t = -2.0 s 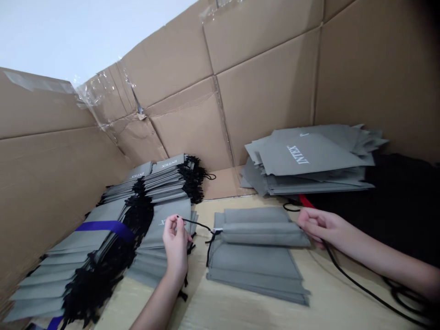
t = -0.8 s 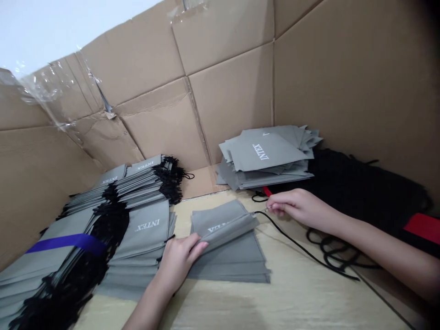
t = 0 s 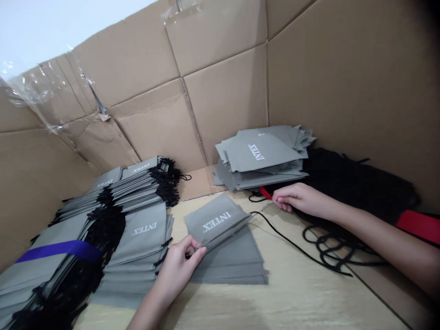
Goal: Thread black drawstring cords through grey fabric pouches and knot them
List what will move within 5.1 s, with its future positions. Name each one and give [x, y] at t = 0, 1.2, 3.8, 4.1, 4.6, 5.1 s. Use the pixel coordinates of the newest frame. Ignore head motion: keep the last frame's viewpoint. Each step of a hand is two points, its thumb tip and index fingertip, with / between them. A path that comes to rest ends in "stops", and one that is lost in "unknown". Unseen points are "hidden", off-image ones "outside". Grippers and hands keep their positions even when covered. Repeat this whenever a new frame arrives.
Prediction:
grey INTEX fabric pouch: [216, 223] [225, 238] [211, 236] [203, 236] [203, 235] [196, 234]
black drawstring cord: [289, 239] [292, 244] [276, 217] [233, 209] [236, 213] [238, 207]
long metal threading needle: [258, 208] [265, 207] [270, 195] [271, 190] [282, 188] [285, 182]
left hand: [204, 247]/[198, 255] [207, 267]/[202, 281] [178, 251]/[173, 257] [169, 249]/[165, 254] [182, 257]/[183, 251] [171, 244]/[170, 256]
right hand: [279, 201]/[283, 209] [270, 197]/[285, 210] [298, 180]/[308, 185] [311, 172]/[319, 179] [312, 171]/[318, 180] [326, 169]/[332, 172]

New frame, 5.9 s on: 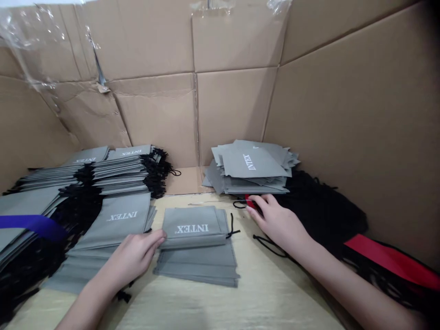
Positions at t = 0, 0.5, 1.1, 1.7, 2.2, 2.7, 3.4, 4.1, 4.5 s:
grey INTEX fabric pouch: [194, 227] [196, 228] [198, 227] [191, 226] [191, 226] [192, 224] [190, 224] [189, 241] [188, 244]
black drawstring cord: [232, 229] [232, 238] [237, 237] [232, 223] [230, 226] [233, 225] [232, 221] [239, 225] [238, 226]
long metal threading needle: [234, 205] [207, 213] [212, 212] [208, 210] [205, 208] [206, 207] [210, 208] [225, 218] [212, 220]
left hand: [159, 239]/[162, 248] [167, 247]/[165, 251] [162, 242]/[159, 249] [151, 244]/[149, 255] [152, 244]/[152, 256] [155, 242]/[152, 253] unknown
right hand: [250, 207]/[249, 200] [231, 233]/[236, 241] [238, 229]/[242, 242] [242, 217]/[245, 231] [240, 224]/[232, 213] [244, 221]/[242, 225] [246, 215]/[240, 220] [261, 220]/[249, 221] [257, 215]/[247, 218]

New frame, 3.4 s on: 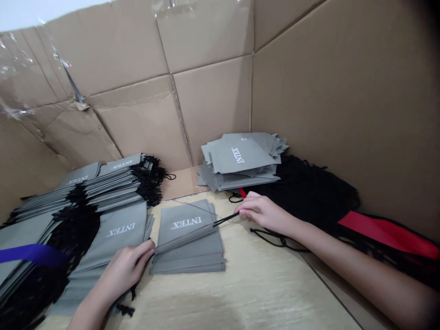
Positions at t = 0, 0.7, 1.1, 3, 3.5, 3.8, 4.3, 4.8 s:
grey INTEX fabric pouch: [185, 227] [184, 246] [183, 248] [178, 245] [179, 245] [178, 251] [187, 252] [187, 246]
black drawstring cord: [226, 218] [229, 222] [229, 223] [225, 238] [224, 237] [220, 233] [226, 255] [225, 241]
long metal threading needle: [203, 209] [213, 218] [204, 221] hidden hidden [202, 217] stops
right hand: [238, 211]/[233, 215] [249, 214]/[236, 217] [246, 210]/[237, 214] unknown

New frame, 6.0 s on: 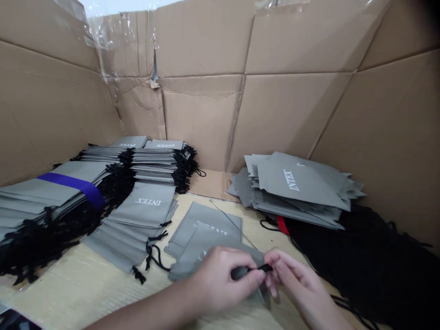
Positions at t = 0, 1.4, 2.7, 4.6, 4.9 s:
grey INTEX fabric pouch: [213, 257] [221, 274] [222, 286] [202, 281] [222, 301]
black drawstring cord: [265, 268] [264, 264] [262, 277] hidden [254, 280]
left hand: [262, 274]/[259, 286] [267, 263]/[269, 276] [270, 289]/[260, 259] outside/[252, 309] [258, 291]/[247, 273]
right hand: [267, 258]/[262, 269] [268, 271]/[264, 276] [276, 291]/[266, 292] [262, 301]/[255, 316] [254, 274]/[250, 279]

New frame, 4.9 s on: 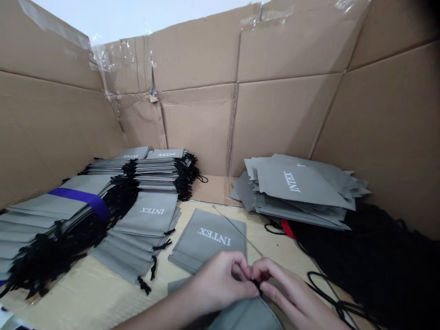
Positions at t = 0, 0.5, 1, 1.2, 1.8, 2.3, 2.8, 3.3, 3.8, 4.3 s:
grey INTEX fabric pouch: [227, 310] [219, 295] [216, 291] [215, 292] [216, 289] [218, 288] [217, 287] [217, 287] [215, 284] [212, 276]
black drawstring cord: [258, 287] [261, 284] [266, 289] [265, 285] [264, 288] [265, 285] [260, 280] [263, 281] [269, 275] [274, 288]
left hand: [262, 298]/[251, 280] [267, 289]/[254, 277] [265, 295]/[260, 287] [263, 290]/[261, 284] [262, 292]/[262, 287] [265, 295]/[256, 274] [259, 288]/[252, 282] [264, 289]/[258, 282] [261, 284]/[266, 285] [261, 291]/[272, 289]
right hand: [258, 280]/[254, 286] [265, 278]/[263, 284] [273, 286]/[271, 289] [270, 277]/[265, 282] [262, 272]/[263, 288] [269, 273]/[268, 285] [260, 269]/[264, 288] [260, 264]/[276, 284] [275, 259]/[287, 288] [273, 267]/[280, 288]

